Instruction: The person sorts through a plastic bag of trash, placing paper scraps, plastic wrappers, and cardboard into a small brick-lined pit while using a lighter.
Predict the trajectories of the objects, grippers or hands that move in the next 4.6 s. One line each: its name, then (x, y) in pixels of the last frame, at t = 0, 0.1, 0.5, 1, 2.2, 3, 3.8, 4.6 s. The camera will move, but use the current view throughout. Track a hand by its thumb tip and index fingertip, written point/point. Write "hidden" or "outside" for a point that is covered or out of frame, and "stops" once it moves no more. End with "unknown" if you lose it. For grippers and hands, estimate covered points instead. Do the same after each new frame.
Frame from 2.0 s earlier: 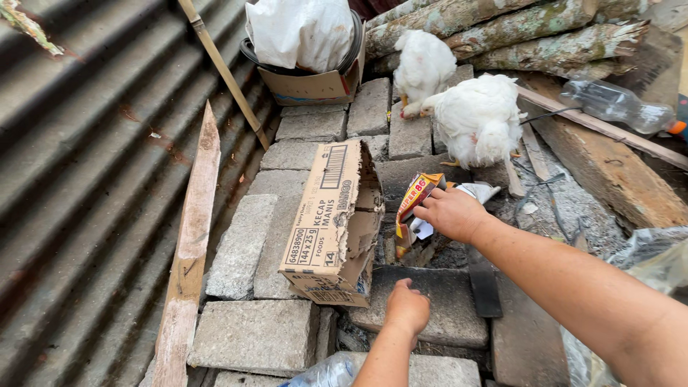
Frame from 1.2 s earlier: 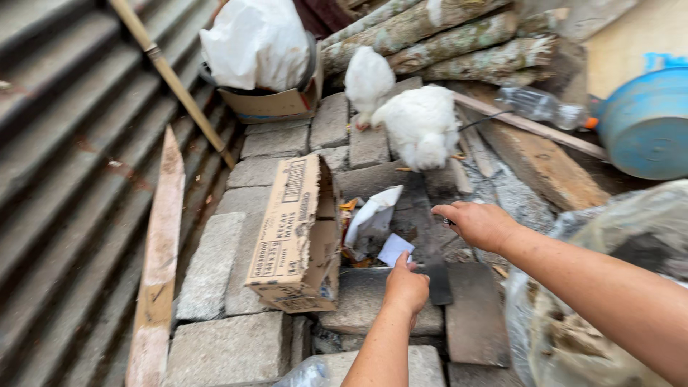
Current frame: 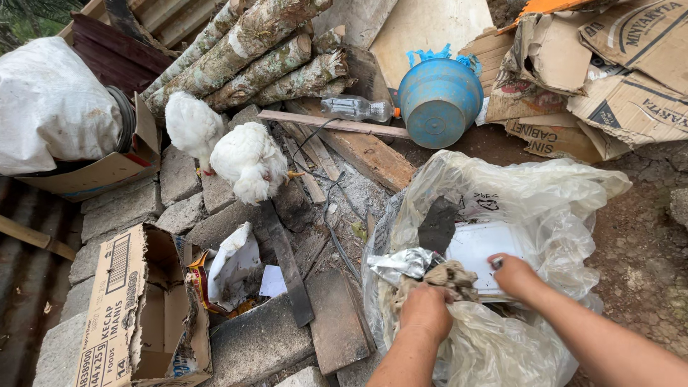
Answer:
amber lighter: (498, 263) (503, 266) (523, 276) (483, 267) (477, 217) hidden hidden (276, 268)
white foam food container: (484, 256) (489, 258) (478, 252) (438, 242) (427, 229) (426, 211) (497, 373) hidden
bunch of clear, black and red wrappers: hidden hidden hidden (467, 230) (467, 230) (465, 230) (308, 287) (185, 282)
crumpled brown paper: (443, 281) (448, 279) (435, 283) (397, 306) (397, 306) hidden hidden hidden
left hand: (439, 311)/(451, 303) (440, 314)/(451, 307) (468, 305)/(460, 290) (466, 292)/(461, 274) (448, 275)/(451, 256) (455, 251)/(462, 204) (276, 281)/(292, 272) (162, 313)/(161, 295)
right hand: (497, 273)/(488, 261) (524, 260)/(521, 251) (505, 258)/(506, 258) (473, 266)/(456, 253) (470, 221)/(476, 219) (480, 252)/(469, 239) (311, 296)/(284, 301) (257, 274)/(258, 259)

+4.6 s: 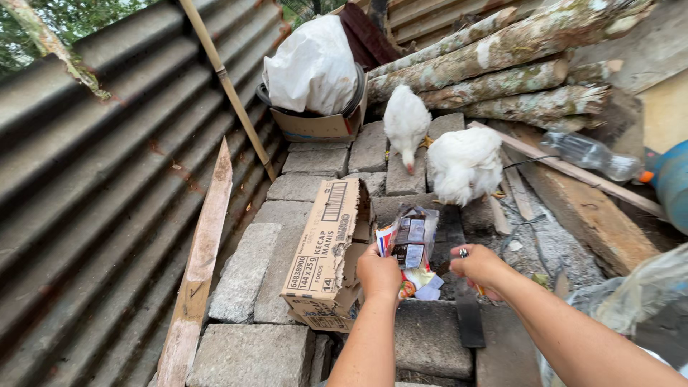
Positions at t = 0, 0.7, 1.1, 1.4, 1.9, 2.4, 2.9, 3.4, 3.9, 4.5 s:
amber lighter: (472, 273) (445, 264) (435, 270) (423, 271) (419, 282) (420, 284) stops
bunch of clear, black and red wrappers: (410, 242) (408, 240) (401, 246) (375, 251) (383, 251) (389, 254) stops
left hand: (389, 258)/(391, 242) (396, 265)/(387, 260) (382, 269)/(380, 260) (372, 272)/(369, 272) (377, 270)/(374, 272) (380, 277)/(376, 278) stops
right hand: (453, 268)/(453, 254) (429, 264)/(433, 262) (423, 255)/(425, 253) (417, 259)/(411, 259) (409, 265)/(409, 279) (412, 267)/(409, 280) (414, 270)/(408, 282) stops

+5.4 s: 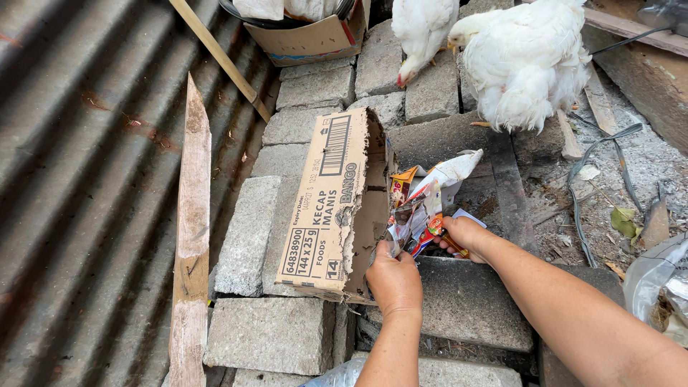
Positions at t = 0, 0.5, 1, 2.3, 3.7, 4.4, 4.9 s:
amber lighter: (453, 244) (454, 246) (455, 246) (459, 214) (484, 214) (452, 217) (448, 217)
bunch of clear, black and red wrappers: (415, 220) (415, 220) (414, 221) (420, 229) (430, 216) stops
left hand: (401, 251)/(398, 248) (401, 254)/(399, 249) (400, 253)/(397, 246) (409, 255)/(403, 245) (413, 237)/(406, 233) (419, 236)/(415, 240) (417, 233)/(414, 238)
right hand: (442, 221)/(437, 241) (444, 223)/(441, 235) (443, 223)/(442, 235) (461, 209)/(458, 225) (481, 220)/(476, 218) (452, 225)/(451, 217) (445, 223)/(446, 214)

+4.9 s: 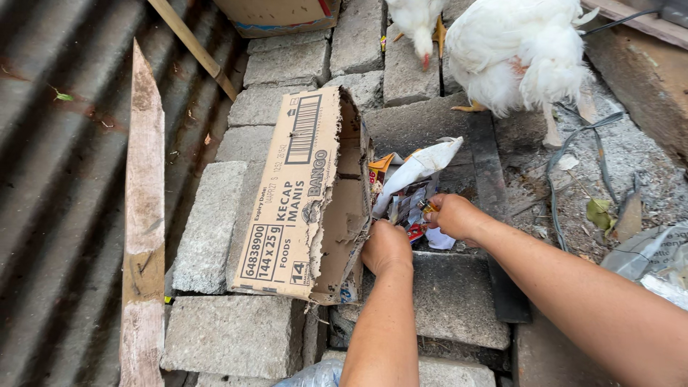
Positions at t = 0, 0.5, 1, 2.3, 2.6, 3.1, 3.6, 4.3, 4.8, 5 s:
amber lighter: (429, 211) (429, 211) (434, 209) (436, 212) (437, 211) (438, 214) (438, 216) (432, 192) (432, 190) (421, 190)
bunch of clear, black and red wrappers: (407, 210) (409, 209) (413, 208) (413, 209) (413, 210) (417, 212) (428, 217) hidden hidden hidden
left hand: (396, 228)/(392, 233) (396, 230)/(387, 229) (398, 231)/(389, 232) (404, 230)/(391, 235) (407, 230)/(393, 236) (412, 233)/(394, 237) (407, 228)/(393, 236) (422, 212)/(415, 192) (433, 199)/(416, 181) (439, 189)/(405, 179)
right hand: (426, 217)/(427, 207) (428, 220)/(430, 204) (434, 221)/(438, 205) (437, 223)/(440, 208) (437, 224)/(439, 210) (436, 226)/(440, 215) (437, 226)/(438, 217) (435, 203)/(432, 192) (435, 205)/(432, 183) (438, 207)/(429, 185)

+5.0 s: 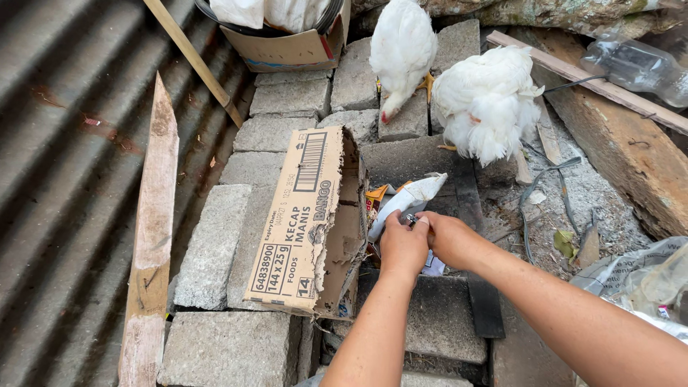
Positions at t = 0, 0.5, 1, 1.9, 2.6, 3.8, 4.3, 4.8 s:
amber lighter: (411, 220) (418, 218) (463, 258) (478, 237) (556, 274) outside outside outside
left hand: (425, 221)/(397, 211) (427, 216)/(418, 206) (452, 218)/(452, 206) (501, 235)/(486, 228) (574, 287)/(559, 275) outside outside outside
right hand: (425, 236)/(418, 216) (436, 240)/(425, 223) (462, 229)/(449, 220) (553, 268)/(528, 251) (619, 304)/(581, 286) outside outside outside

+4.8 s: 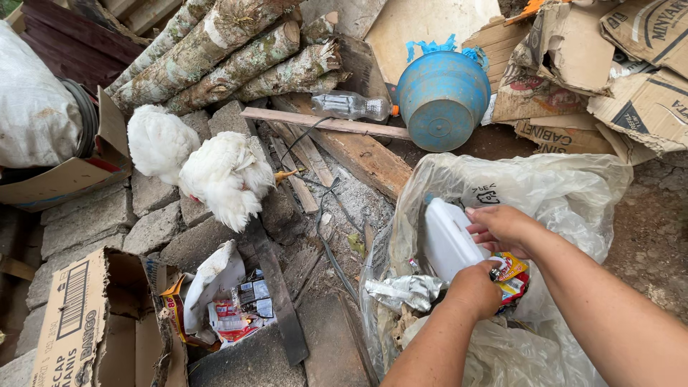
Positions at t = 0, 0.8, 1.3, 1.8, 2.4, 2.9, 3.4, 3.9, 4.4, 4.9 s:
amber lighter: (495, 274) (475, 272) (455, 272) (460, 272) (450, 256) (334, 301) (212, 349) (220, 355) (228, 361) (234, 366)
white foam food container: (454, 241) (437, 231) (424, 233) (436, 244) (431, 247) (400, 246) stops
yellow and brown seasoning sachet: hidden hidden hidden (501, 253) (497, 224) (348, 264) (240, 338) (252, 345) (255, 329) (248, 288)
yellow and white seasoning sachet: (510, 267) (488, 263) (477, 261) (506, 256) (516, 207) (342, 248) outside (246, 382) (244, 368) (227, 357)
blue, red and yellow wrapper: (514, 288) (514, 288) (514, 288) (514, 288) (517, 262) (369, 304) (274, 382) (294, 358) (304, 351) (304, 351)
left hand: (494, 290)/(499, 269) (472, 287)/(463, 255) (454, 280)/(445, 253) (454, 285)/(451, 255) (449, 271)/(444, 243) (333, 286)/(320, 272) (229, 357)/(217, 341) (248, 377)/(228, 356) (248, 372)/(228, 360) outside/(227, 359)
right hand: (470, 213)/(468, 219) (489, 274)/(500, 250) (465, 294)/(459, 274) (507, 278)/(500, 267) (519, 236)/(517, 227) (363, 274)/(361, 266) (255, 366)/(242, 355) (270, 355)/(255, 340) (270, 303)/(271, 305) (267, 276)/(267, 276)

